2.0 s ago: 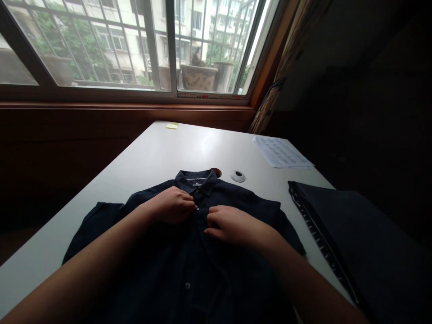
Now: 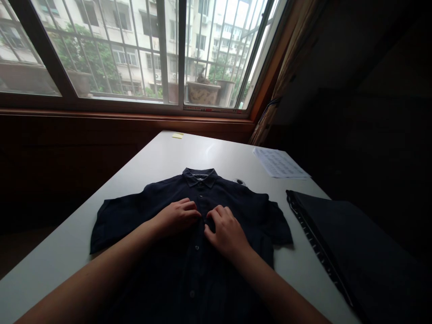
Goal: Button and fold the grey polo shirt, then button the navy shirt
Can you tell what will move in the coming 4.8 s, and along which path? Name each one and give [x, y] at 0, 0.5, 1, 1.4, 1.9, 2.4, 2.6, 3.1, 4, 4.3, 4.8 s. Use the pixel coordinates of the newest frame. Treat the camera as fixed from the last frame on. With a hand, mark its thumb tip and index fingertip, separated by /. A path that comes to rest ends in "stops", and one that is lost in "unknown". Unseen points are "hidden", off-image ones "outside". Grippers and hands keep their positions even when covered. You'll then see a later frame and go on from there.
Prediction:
left hand: [197, 219]/[201, 218] [197, 216]/[197, 218] [198, 215]/[200, 216] [198, 214]/[201, 214] [198, 215]/[201, 214] [200, 215]/[201, 215] [199, 216]/[200, 215] [200, 216]/[197, 217] [200, 216]/[200, 215] [199, 214]/[204, 208] [198, 215]/[201, 212]
right hand: [209, 225]/[208, 220] [209, 221]/[208, 218] [212, 213]/[209, 213] [210, 211]/[206, 211] [208, 211]/[205, 211] [208, 212]/[204, 212] [210, 209]/[204, 212] [206, 214]/[203, 212] stops

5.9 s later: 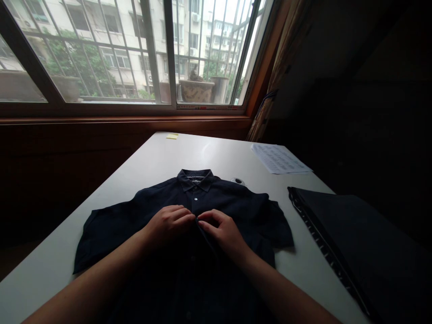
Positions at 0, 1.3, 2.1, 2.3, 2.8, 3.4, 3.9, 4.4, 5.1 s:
left hand: [192, 223]/[195, 221] [192, 224]/[190, 223] [192, 226]/[194, 223] [193, 226]/[195, 223] [193, 228]/[195, 226] [192, 229]/[193, 230] [192, 227]/[187, 230] [190, 228]/[193, 230] [193, 228]/[194, 231]

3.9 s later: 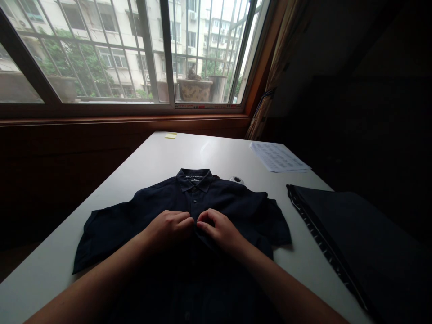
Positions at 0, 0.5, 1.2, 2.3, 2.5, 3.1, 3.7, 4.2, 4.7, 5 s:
left hand: [192, 226]/[186, 229] [189, 227]/[192, 229] [193, 227]/[193, 230] [195, 224]/[191, 226] [193, 224]/[190, 226] [191, 223]/[191, 226] [192, 222]/[193, 224] stops

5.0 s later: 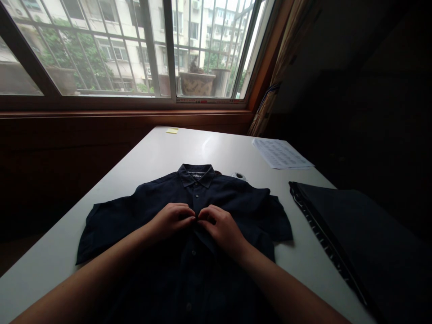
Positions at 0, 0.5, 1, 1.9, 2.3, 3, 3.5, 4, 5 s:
right hand: [200, 222]/[199, 220] [200, 223]/[199, 221] [201, 222]/[199, 222] [206, 218]/[201, 214] [201, 224]/[195, 211] stops

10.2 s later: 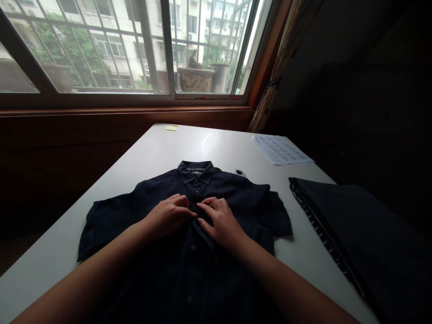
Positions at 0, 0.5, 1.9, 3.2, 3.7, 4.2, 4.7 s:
left hand: [186, 213]/[196, 217] [185, 212]/[196, 213] [185, 211]/[194, 202] [182, 203]/[186, 189] [182, 203]/[185, 190] [189, 222]/[192, 223] [196, 254]/[201, 252]
right hand: [201, 220]/[196, 205] [201, 220]/[196, 205] [197, 246]/[196, 206] [207, 270]/[209, 250] [220, 246]/[218, 242] [220, 245]/[217, 230] [218, 238]/[218, 241]

